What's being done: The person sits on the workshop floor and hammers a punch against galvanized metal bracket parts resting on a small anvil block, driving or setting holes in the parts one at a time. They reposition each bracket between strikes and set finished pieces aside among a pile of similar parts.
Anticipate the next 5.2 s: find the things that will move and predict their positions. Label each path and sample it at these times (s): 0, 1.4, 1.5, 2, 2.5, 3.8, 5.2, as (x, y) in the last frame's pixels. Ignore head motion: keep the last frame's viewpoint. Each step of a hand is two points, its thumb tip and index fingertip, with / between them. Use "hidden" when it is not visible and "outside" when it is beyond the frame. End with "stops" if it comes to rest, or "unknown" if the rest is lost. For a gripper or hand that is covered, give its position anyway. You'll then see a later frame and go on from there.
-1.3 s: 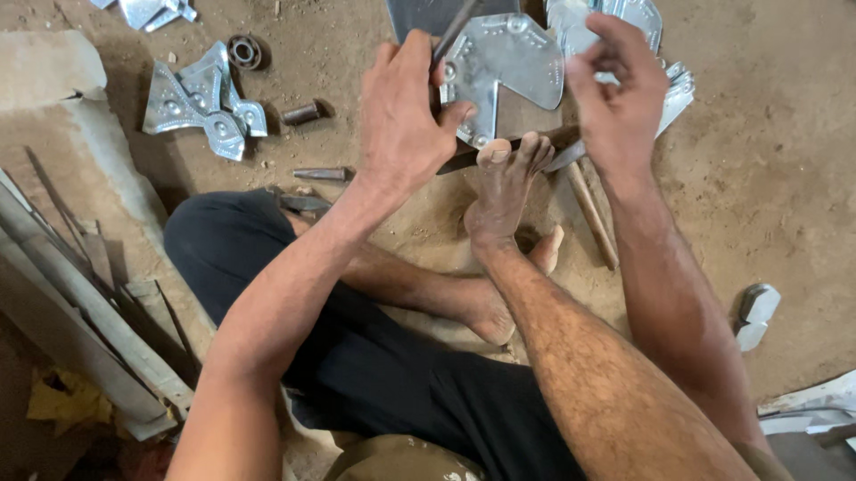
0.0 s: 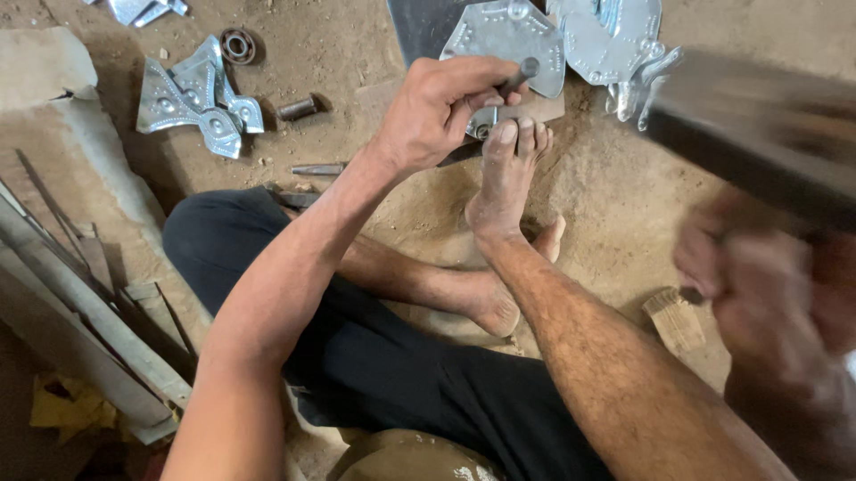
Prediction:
hammer with wooden handle: (776, 180) (703, 106) (801, 135) (679, 115) (657, 186) (782, 194) (684, 187)
steel punch: (519, 76) (519, 58) (519, 63) (501, 49) (481, 50) (522, 66) (504, 44)
notched galvanized bracket plate: (500, 51) (500, 51) (500, 51) (500, 51) (491, 96) (487, 112) (483, 118)
left hand: (491, 91)/(514, 72) (482, 80)/(512, 59) (479, 84)/(513, 59) (482, 63)/(516, 36) (473, 100)/(462, 47) (476, 78)/(519, 54) (453, 101)/(474, 67)
right hand: (755, 228)/(691, 218) (681, 195)/(677, 194) (751, 234)/(719, 229) (651, 173)/(627, 191) (643, 224)/(612, 237) (728, 237)/(695, 230) (661, 224)/(628, 236)

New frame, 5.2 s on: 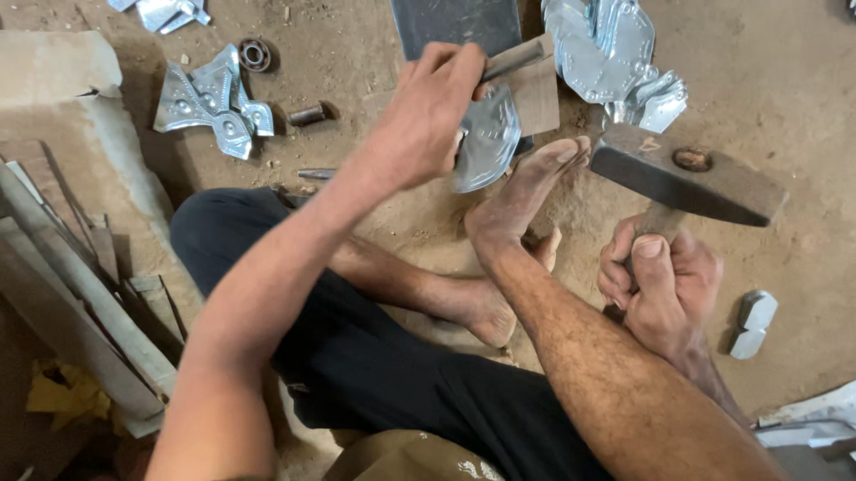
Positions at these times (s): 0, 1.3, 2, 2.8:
hammer with wooden handle: (675, 200) (588, 110) (697, 156) (598, 183)
steel punch: (506, 63) (495, 97) (497, 84) (403, 71)
notched galvanized bracket plate: (484, 131) (485, 132) (485, 132) (442, 120)
left hand: (457, 115)/(476, 83) (471, 107)/(492, 89) (456, 92)/(493, 76) (423, 127)/(398, 104)
right hand: (652, 236)/(622, 248) (589, 166)/(587, 179) (620, 205)/(619, 219) (476, 120)/(483, 78)

